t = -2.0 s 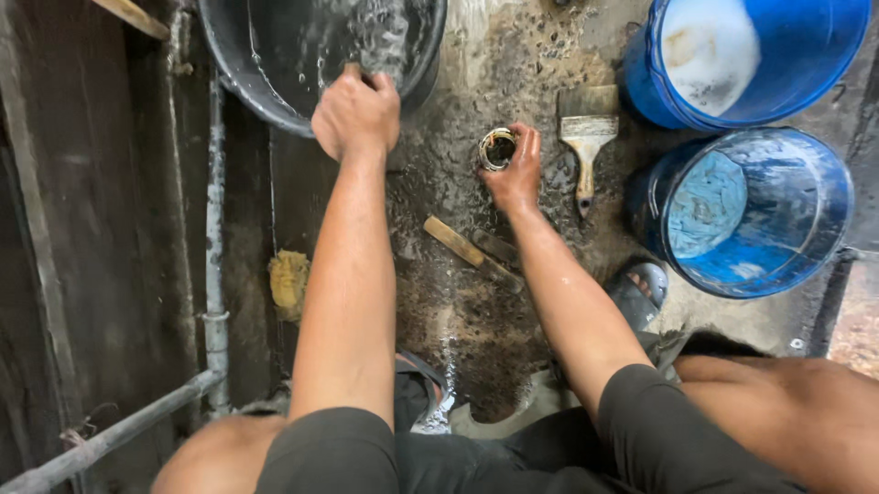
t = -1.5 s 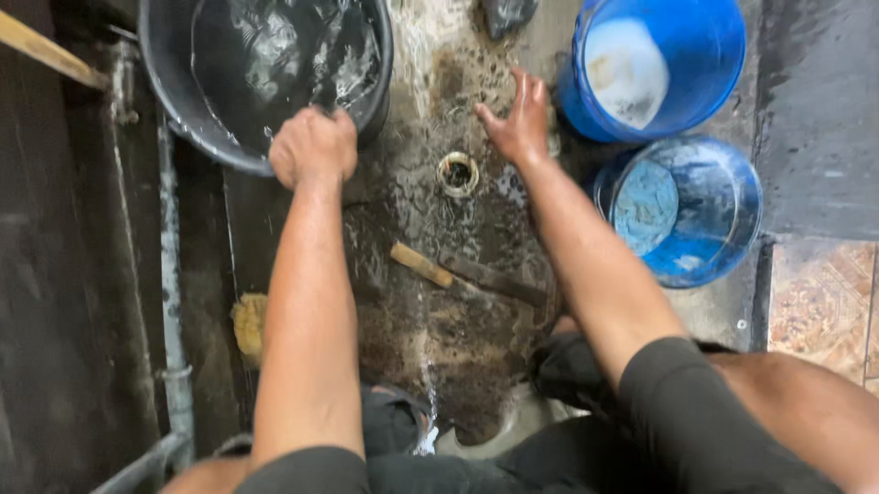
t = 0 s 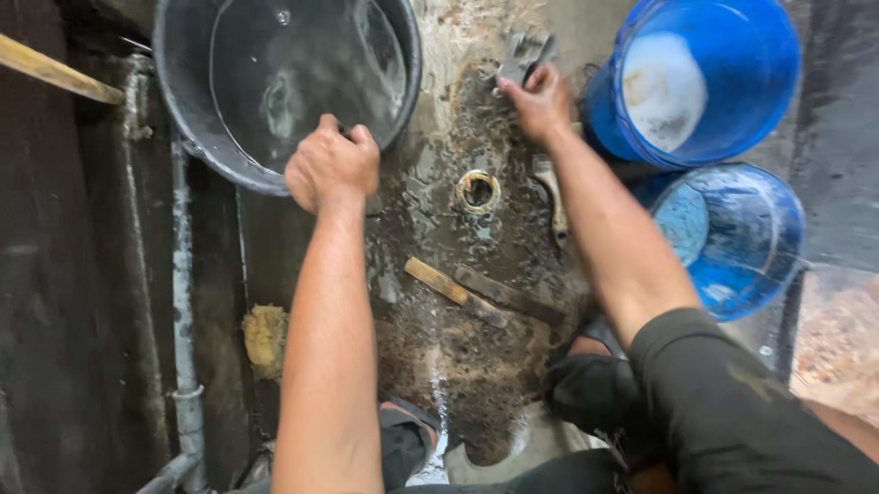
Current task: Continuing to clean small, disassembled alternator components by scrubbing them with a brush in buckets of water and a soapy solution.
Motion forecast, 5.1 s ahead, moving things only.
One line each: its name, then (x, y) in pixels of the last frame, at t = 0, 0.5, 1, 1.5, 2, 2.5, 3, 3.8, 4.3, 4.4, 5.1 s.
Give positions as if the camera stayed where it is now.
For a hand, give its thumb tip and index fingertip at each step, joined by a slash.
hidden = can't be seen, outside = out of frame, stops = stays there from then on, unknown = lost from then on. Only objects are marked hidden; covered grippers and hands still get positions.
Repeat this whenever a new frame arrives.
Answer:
grey cast metal housing: (521, 60) (523, 218) (519, 269) (512, 248) (505, 237) (510, 234) (519, 235) (503, 256) (493, 268) (494, 271) (484, 256)
wooden-handled wire brush: (455, 291) (455, 291) (452, 321) (448, 325) (692, 240) (687, 224) (666, 254) (571, 261) (463, 321) (474, 321) (466, 269)
left hand: (350, 130)/(341, 142) (415, 238)/(415, 204) (425, 314)/(423, 311) (416, 351)/(408, 339) (665, 248)/(660, 236) (658, 243)/(641, 233) (634, 275)/(620, 260) (544, 303)/(532, 276) (464, 342)/(453, 323) (474, 345)/(464, 325) (477, 288)/(468, 279)
right hand: (503, 84)/(529, 91) (502, 236)/(562, 168) (492, 275)/(526, 223) (476, 262)/(512, 237) (497, 244)/(529, 230) (526, 263)/(556, 246) (535, 298)/(564, 272) (490, 260)/(503, 231) (483, 241)/(496, 232) (494, 231)/(498, 231) (496, 235)/(499, 236)

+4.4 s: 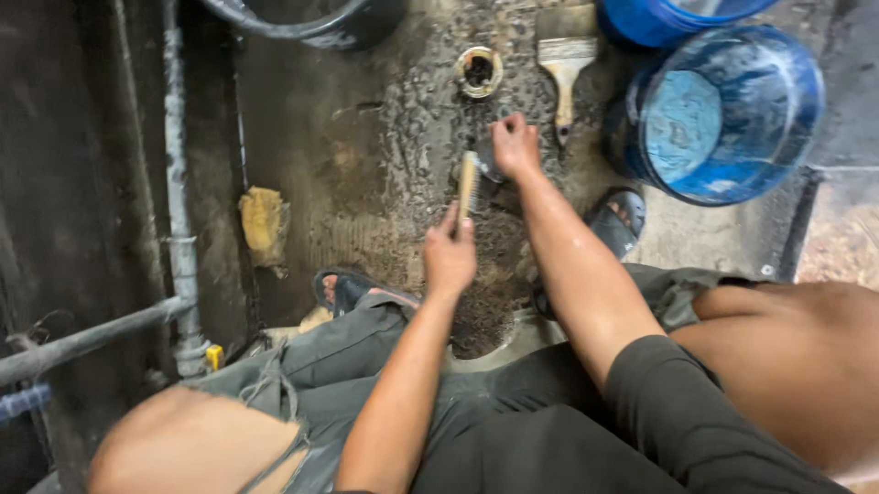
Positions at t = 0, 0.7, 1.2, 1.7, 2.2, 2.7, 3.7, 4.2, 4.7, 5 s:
grey cast metal housing: (490, 154) (482, 140) (486, 131) (485, 134) (472, 158) (478, 145) (483, 155) (482, 142) stops
wooden-handled wire brush: (466, 192) (462, 152) (483, 164) (476, 183) (439, 187) (463, 191) (449, 137) (463, 141) (460, 170) (460, 131)
left hand: (464, 218)/(456, 202) (473, 173)/(465, 168) (485, 191)/(471, 169) (475, 213)/(464, 195) (451, 214)/(437, 196) (466, 216)/(456, 200) (456, 165)/(448, 148) (464, 177)/(452, 159) (464, 190)/(456, 173) (463, 171)/(457, 153)
right hand: (494, 119)/(499, 125) (496, 122)/(500, 126) (504, 125)/(499, 121) (481, 118)/(491, 120) (483, 193)/(478, 140) (486, 134)/(485, 129) (490, 155)/(483, 140) (494, 149)/(479, 132) (489, 152)/(479, 135) (492, 151)/(484, 128)

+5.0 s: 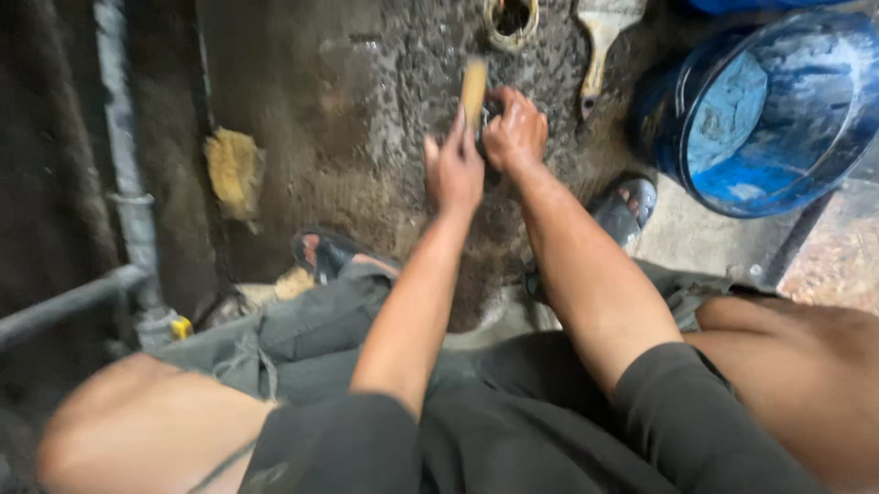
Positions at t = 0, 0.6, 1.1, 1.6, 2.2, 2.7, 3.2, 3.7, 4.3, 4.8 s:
grey cast metal housing: (489, 111) (472, 122) (479, 128) (491, 113) (482, 109) (491, 110) (482, 120) (479, 121) (496, 116) (480, 103)
wooden-handled wire brush: (471, 100) (402, 131) (457, 164) (500, 162) (498, 129) (498, 90) (494, 141) (489, 167) (473, 144) (448, 140)
left hand: (468, 146)/(463, 124) (404, 159)/(394, 144) (455, 187)/(448, 167) (506, 193)/(492, 167) (506, 167)/(490, 140) (499, 134)/(489, 112) (499, 163)/(486, 137) (494, 185)/(479, 161) (470, 160)/(462, 145) (449, 164)/(438, 147)
right hand: (501, 122)/(495, 94) (462, 160)/(490, 88) (483, 146)/(476, 100) (530, 99)/(521, 85) (527, 87)/(512, 85) (526, 100)/(509, 95) (524, 105)/(526, 88) (514, 106)/(519, 87) (516, 102)/(532, 88) (473, 145)/(495, 80)

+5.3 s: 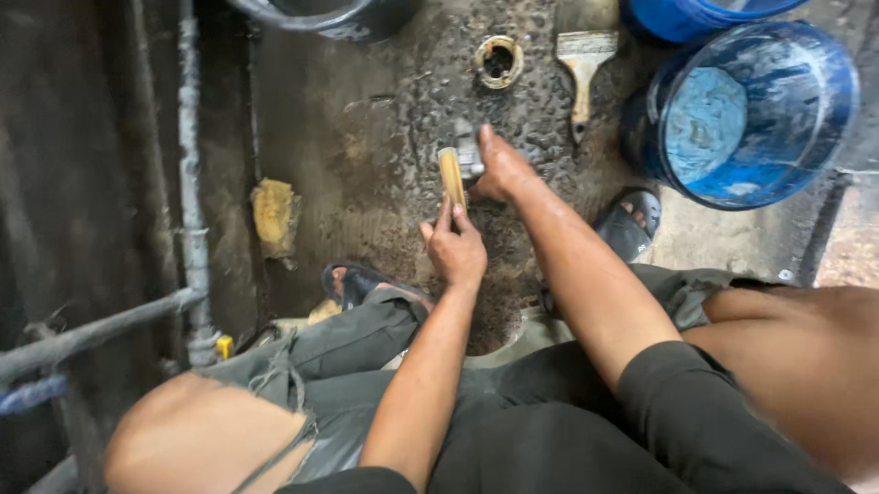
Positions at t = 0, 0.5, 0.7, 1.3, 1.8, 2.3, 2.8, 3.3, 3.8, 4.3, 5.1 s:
grey cast metal housing: (467, 154) (465, 151) (470, 157) (474, 164) (475, 158) (462, 147) (465, 143) (448, 149) (437, 139) (445, 154) (510, 149)
wooden-handled wire brush: (452, 184) (457, 181) (457, 124) (461, 148) (462, 157) (436, 182) (434, 181) (416, 176) (420, 176) (419, 157) (479, 160)
left hand: (460, 208)/(448, 194) (455, 202)/(448, 185) (455, 153)/(448, 138) (459, 171)/(453, 157) (462, 184)/(452, 166) (441, 209)/(429, 189) (443, 206)/(428, 188) (426, 202)/(416, 183) (420, 194)/(427, 201) (422, 169)/(420, 178) (479, 198)/(471, 167)
right hand: (469, 194)/(483, 130) (479, 184)/(475, 126) (471, 184)/(474, 127) (481, 181)/(480, 124) (484, 187)/(476, 135) (481, 168)/(462, 143) (461, 134)/(489, 125) (430, 157)/(443, 143) (427, 155)/(435, 146) (447, 179)/(434, 137) (498, 143)/(512, 124)

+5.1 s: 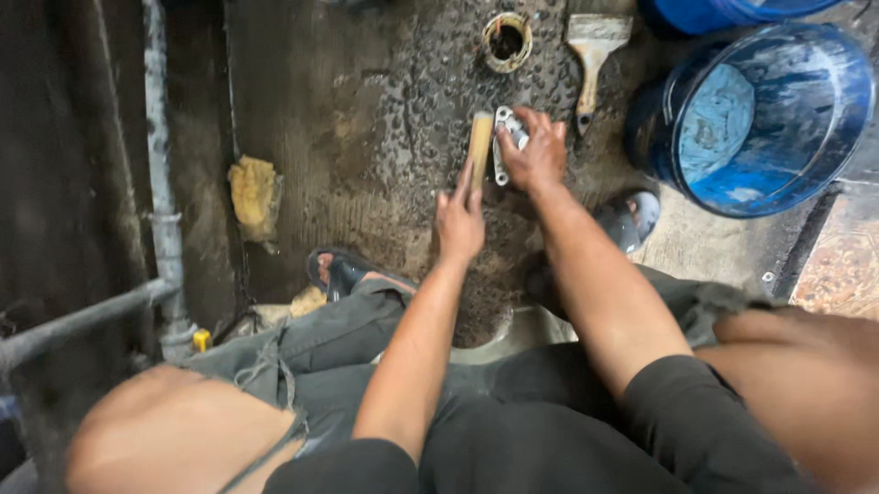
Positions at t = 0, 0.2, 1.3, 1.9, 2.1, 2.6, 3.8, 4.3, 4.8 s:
grey cast metal housing: (510, 140) (502, 142) (505, 136) (509, 133) (510, 119) (503, 131) (488, 131) (493, 128) (498, 129)
wooden-handled wire brush: (478, 151) (474, 118) (469, 149) (478, 124) (465, 100) (481, 124) (466, 92) (474, 102) (473, 118)
left hand: (476, 191)/(469, 158) (477, 156)/(469, 133) (476, 184)/(466, 155) (483, 157)/(475, 135) (475, 152)/(471, 130) (477, 157)/(471, 140) (468, 120)/(462, 120) (473, 137)/(470, 126) (470, 141)/(464, 126)
right hand: (497, 132)/(513, 113) (508, 124)/(514, 116) (508, 105)/(520, 107) (513, 100)/(522, 118) (509, 93)/(535, 101) (511, 101)/(518, 116) (502, 108)/(507, 114) (507, 103)/(514, 110) (508, 100)/(515, 107)

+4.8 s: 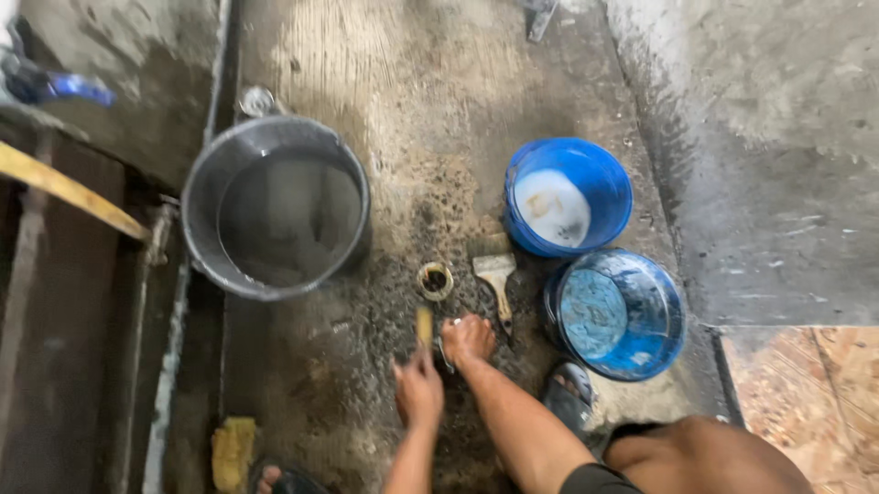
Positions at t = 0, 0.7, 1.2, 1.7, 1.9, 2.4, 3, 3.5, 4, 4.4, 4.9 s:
grey cast metal housing: (446, 340) (446, 336) (444, 346) (446, 339) (448, 341) (438, 346) (424, 346) (460, 347) stops
wooden-handled wire brush: (424, 336) (425, 340) (416, 330) (419, 320) (429, 359) (410, 358) (405, 358) (447, 359) (451, 340) (439, 322) (445, 350)
left hand: (425, 356)/(419, 343) (432, 362)/(427, 352) (424, 353)/(417, 342) (430, 348)/(425, 336) (437, 385)/(431, 374) (412, 379)/(407, 365) (409, 375)/(406, 365) (453, 391)/(444, 371) (456, 368)/(449, 351) (453, 352)/(444, 338) (456, 375)/(448, 360)
right hand: (448, 318)/(456, 321) (449, 313)/(455, 322) (452, 323)/(459, 325) (455, 324)/(460, 327) (455, 322)/(460, 324) (433, 335)/(448, 322) (430, 356)/(443, 315) (450, 358)/(461, 321) (445, 362)/(455, 319) (443, 354)/(450, 317) (448, 363)/(452, 317)

